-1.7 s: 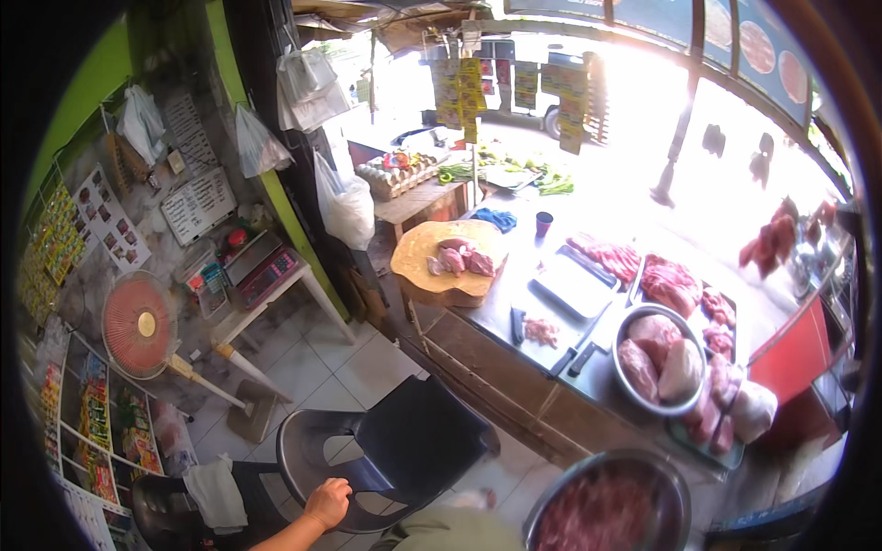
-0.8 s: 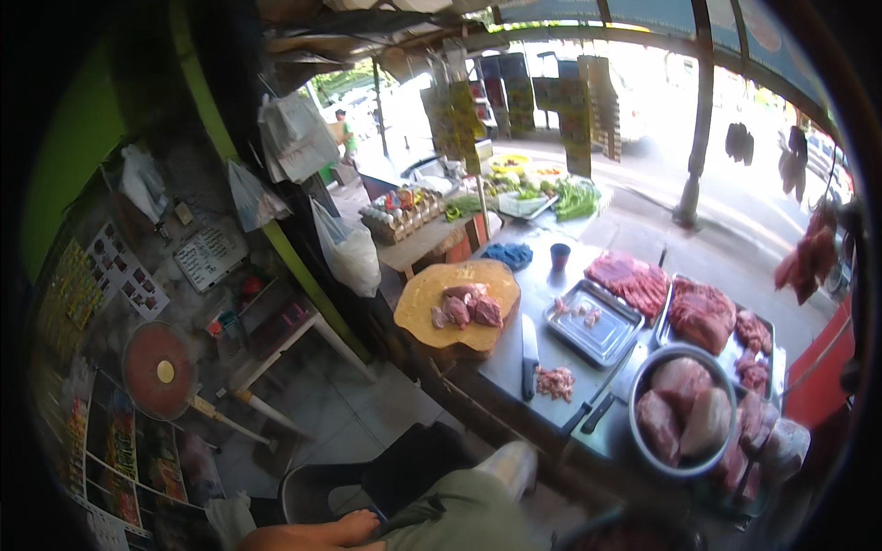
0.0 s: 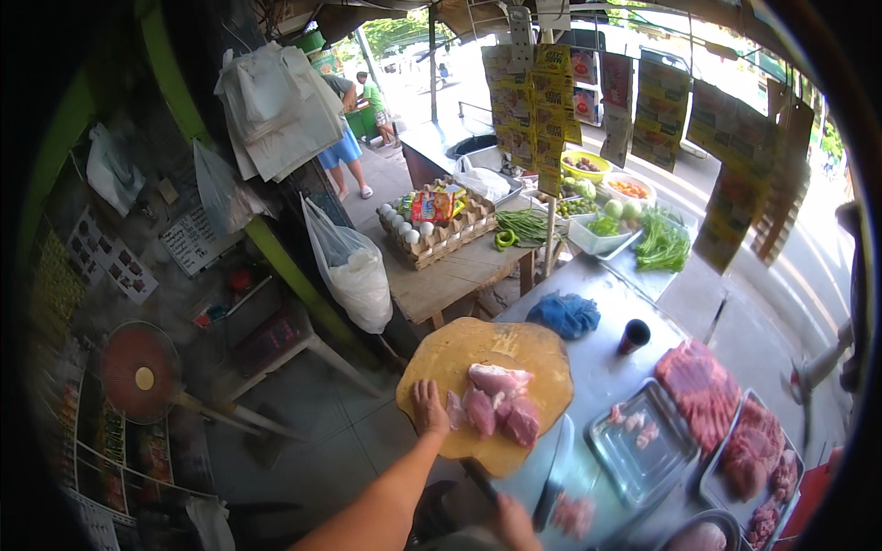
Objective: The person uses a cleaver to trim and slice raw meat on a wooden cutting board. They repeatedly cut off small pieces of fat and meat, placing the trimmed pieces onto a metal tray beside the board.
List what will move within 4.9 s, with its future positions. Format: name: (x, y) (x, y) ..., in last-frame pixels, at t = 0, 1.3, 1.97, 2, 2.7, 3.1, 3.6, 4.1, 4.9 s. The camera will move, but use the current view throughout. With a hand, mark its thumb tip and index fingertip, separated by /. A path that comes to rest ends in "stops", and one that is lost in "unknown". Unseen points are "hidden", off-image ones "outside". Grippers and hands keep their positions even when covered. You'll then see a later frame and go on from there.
large black-handled knife: (555, 471) (555, 471) (555, 471) (555, 471) (555, 471) (564, 459) (546, 478) (531, 469) (458, 421)
small red chunk of meat: hidden hidden hidden hidden (513, 388) (518, 384) (524, 380) (501, 378) (433, 375)
left hand: (441, 396)/(431, 381) (429, 409)/(434, 390) (450, 409)/(455, 396) (453, 411)/(457, 398) (462, 396)/(460, 378) (507, 395)/(508, 380) (509, 397)/(514, 386) (501, 371)/(512, 369) (417, 382)/(419, 374)
right hand: (491, 515)/(496, 495) (471, 484)/(474, 489) (477, 491)/(483, 484) (479, 494)/(486, 484) (548, 518)/(559, 509) (547, 500)/(565, 482) (530, 499)/(538, 491) (503, 507)/(521, 492) (462, 470)/(478, 441)

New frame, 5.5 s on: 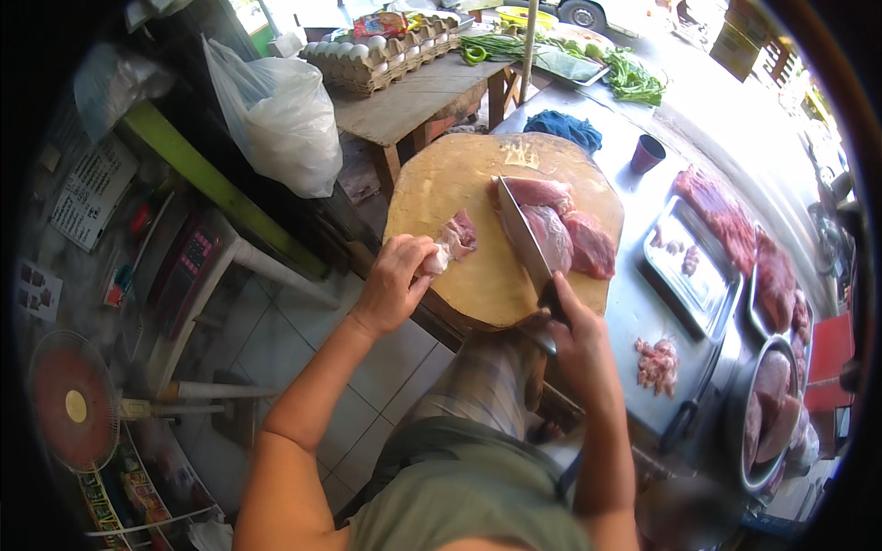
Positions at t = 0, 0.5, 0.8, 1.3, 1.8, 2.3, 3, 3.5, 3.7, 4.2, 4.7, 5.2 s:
large black-handled knife: (528, 245) (492, 258) (486, 271) (462, 255) (547, 243) (548, 247) (546, 256) (545, 258) (509, 281) (492, 293) (482, 269) (478, 275)
small red chunk of meat: (458, 236) (453, 242) (460, 232) (456, 235) (500, 216) (490, 219) stops
pale strip of fat and sinew: hidden hidden hidden hidden (443, 249) (455, 232) (466, 249) (463, 257) (462, 259) (457, 262) (456, 257) (467, 268)
left hand: (432, 275)/(438, 249) (434, 263)/(438, 249) (433, 264)/(441, 249) (423, 257)/(424, 247) (432, 243)/(440, 221) (451, 228)/(449, 230) (468, 247)/(459, 235) (453, 257)/(452, 249) (453, 256)/(448, 251) (455, 253)/(453, 256) (463, 259)/(459, 253) (462, 260)/(454, 258)
right hand: (553, 325)/(558, 272) (543, 354)/(537, 297) (538, 354)/(525, 300) (508, 336)/(490, 289) (556, 321)/(564, 274) (557, 325)/(567, 277) (562, 330)/(572, 284) (554, 345)/(566, 292) (527, 379)/(537, 322) (507, 403)/(519, 348) (502, 369)/(509, 315) (503, 372)/(509, 318)

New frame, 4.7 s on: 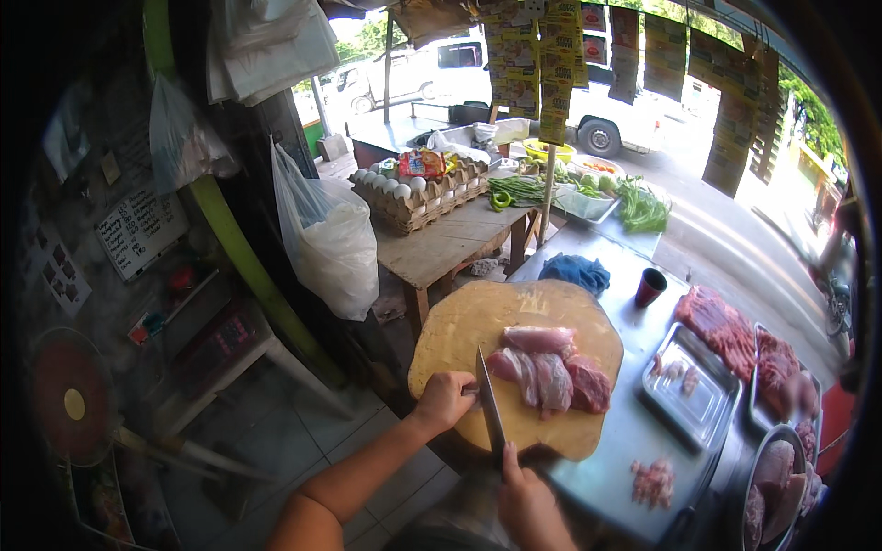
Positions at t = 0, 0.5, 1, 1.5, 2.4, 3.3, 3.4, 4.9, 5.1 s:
large black-handled knife: (491, 406) (486, 408) (518, 395) (507, 414) (519, 427) (523, 425) (520, 425) (514, 423) (509, 427)
pale strip of fat and sinew: (470, 391) (479, 402) (477, 394) (473, 405) (479, 404) (478, 399) stops
left hand: (476, 394)/(473, 388) (475, 395)/(468, 392) (475, 396)/(463, 395) (475, 411)/(464, 404) (482, 405)/(477, 401) (475, 405)/(476, 396) (471, 403)/(476, 390) (487, 404)/(484, 395) (483, 402)/(482, 394)
right hand: (501, 489)/(511, 444) (502, 491)/(512, 446) (529, 474)/(543, 429) (515, 505)/(530, 457) (529, 516)/(544, 470) (533, 514)/(550, 467) (531, 515)/(547, 468) (535, 509)/(542, 463) (532, 507)/(536, 463)

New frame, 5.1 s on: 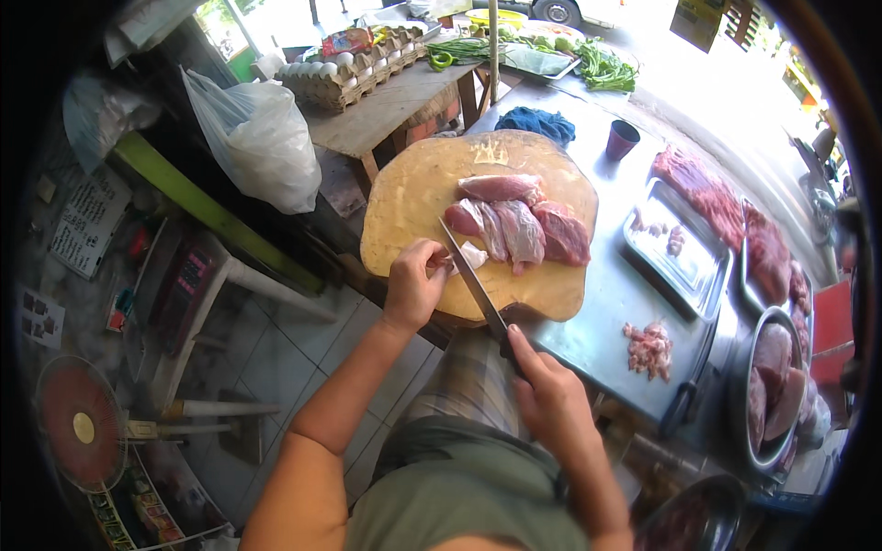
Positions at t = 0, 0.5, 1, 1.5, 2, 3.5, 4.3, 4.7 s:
large black-handled knife: (477, 288) (467, 277) (484, 272) (511, 256) (455, 292) (429, 309) (423, 309) (441, 313)
pale strip of fat and sinew: (449, 262) (443, 265) (452, 271) (472, 260) (418, 286) stops
left hand: (448, 267)/(445, 257) (449, 269)/(446, 265) (440, 278)/(438, 273) (462, 279)/(456, 270) (416, 290)/(409, 291) (399, 300)/(407, 294) (402, 300)/(409, 302) (399, 297)/(403, 297)
right hand: (519, 382)/(514, 327) (509, 358)/(498, 306) (517, 355)/(524, 304) (531, 366)/(546, 312) (507, 378)/(499, 327) (516, 369)/(477, 335) (515, 371)/(478, 337) (524, 371)/(489, 336)

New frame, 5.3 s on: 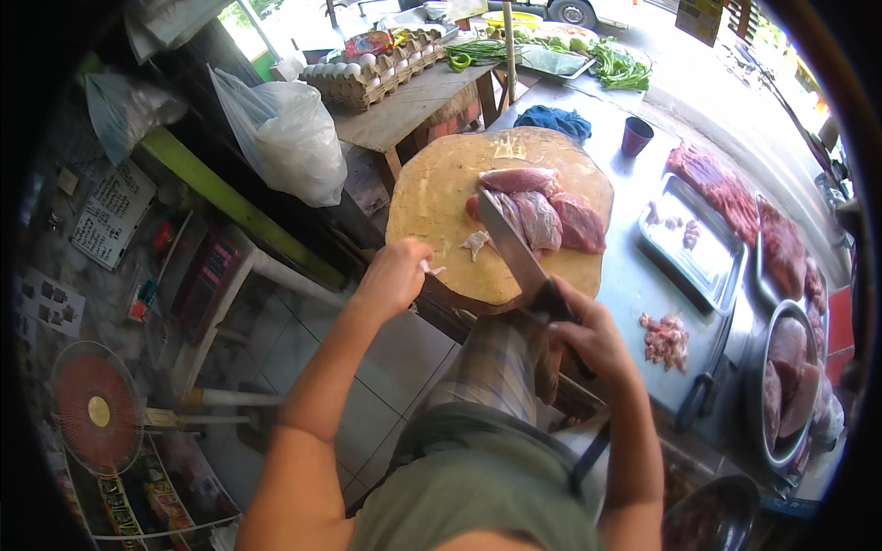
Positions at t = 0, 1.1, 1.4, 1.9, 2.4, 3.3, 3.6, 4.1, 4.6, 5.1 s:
large black-handled knife: (514, 251) (458, 293) (448, 296) (433, 286) (436, 269) (623, 256) (698, 334) (716, 401) (704, 383) (702, 364)
pale strip of fat and sinew: (430, 267) (430, 265) (425, 271) (415, 280) (421, 277) (471, 255) (607, 239) hidden hidden hidden
left hand: (420, 269)/(431, 258) (427, 267)/(423, 274) (422, 276)/(424, 282) (417, 274)/(421, 281) (417, 275)/(425, 278) (464, 251)/(469, 255) (613, 250)/(604, 242) (695, 319)/(703, 319) (637, 304)/(652, 278) (485, 247)/(483, 228)
right hand: (552, 328)/(550, 274) (524, 368)/(500, 320) (526, 374)/(499, 328) (515, 353)/(483, 313) (511, 341)/(484, 292) (611, 351)/(640, 304) (659, 410)/(692, 380) (675, 458)/(708, 436) (681, 447)/(713, 428) (668, 424)/(702, 395)

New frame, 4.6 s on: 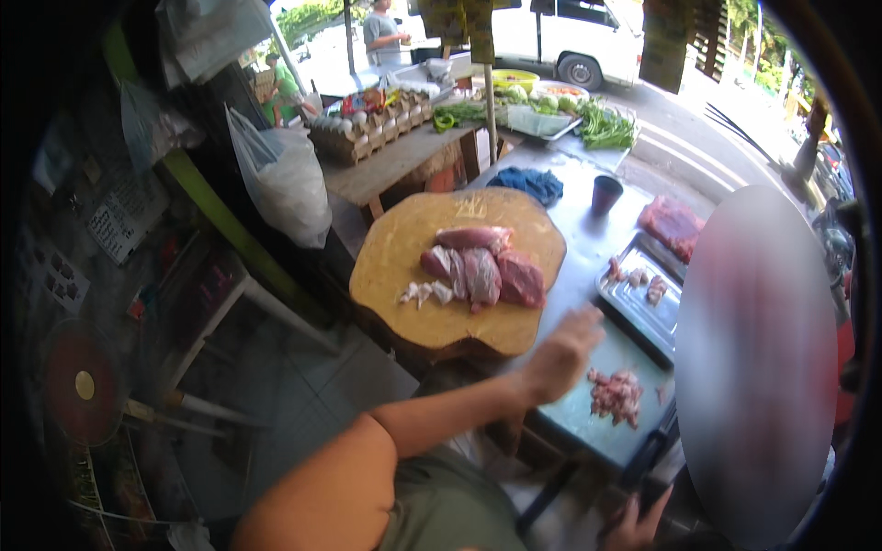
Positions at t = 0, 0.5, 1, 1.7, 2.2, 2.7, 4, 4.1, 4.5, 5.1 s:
large black-handled knife: (659, 438) (651, 417) (658, 409) (674, 438) (643, 401) (608, 390) (553, 358) (520, 337) (435, 319) (434, 314)
small white chunk of fat: (441, 292) (441, 292) (441, 292) (441, 292) (439, 292) (442, 294) (423, 296) (419, 296) (424, 291) hidden
small white fat scraps: (418, 293) (431, 291) (410, 276) (650, 291) stops
left hand: (582, 357)/(598, 332) (438, 298)/(438, 280) (399, 261)/(409, 255) (642, 292)/(651, 279) (430, 292)/(438, 279) (442, 292)/(442, 288) (422, 314)/(422, 292) (416, 308)/(414, 292) (422, 304)/(420, 300) (423, 308)/(420, 306)
right hand: (630, 501)/(668, 483) (610, 477)/(650, 449) (604, 482)/(645, 455) (615, 496)/(654, 479) (594, 473)/(632, 447) (570, 470)/(608, 437) (538, 441)/(564, 401) (521, 429)/(540, 384) (467, 396)/(464, 348) (459, 390)/(463, 344)

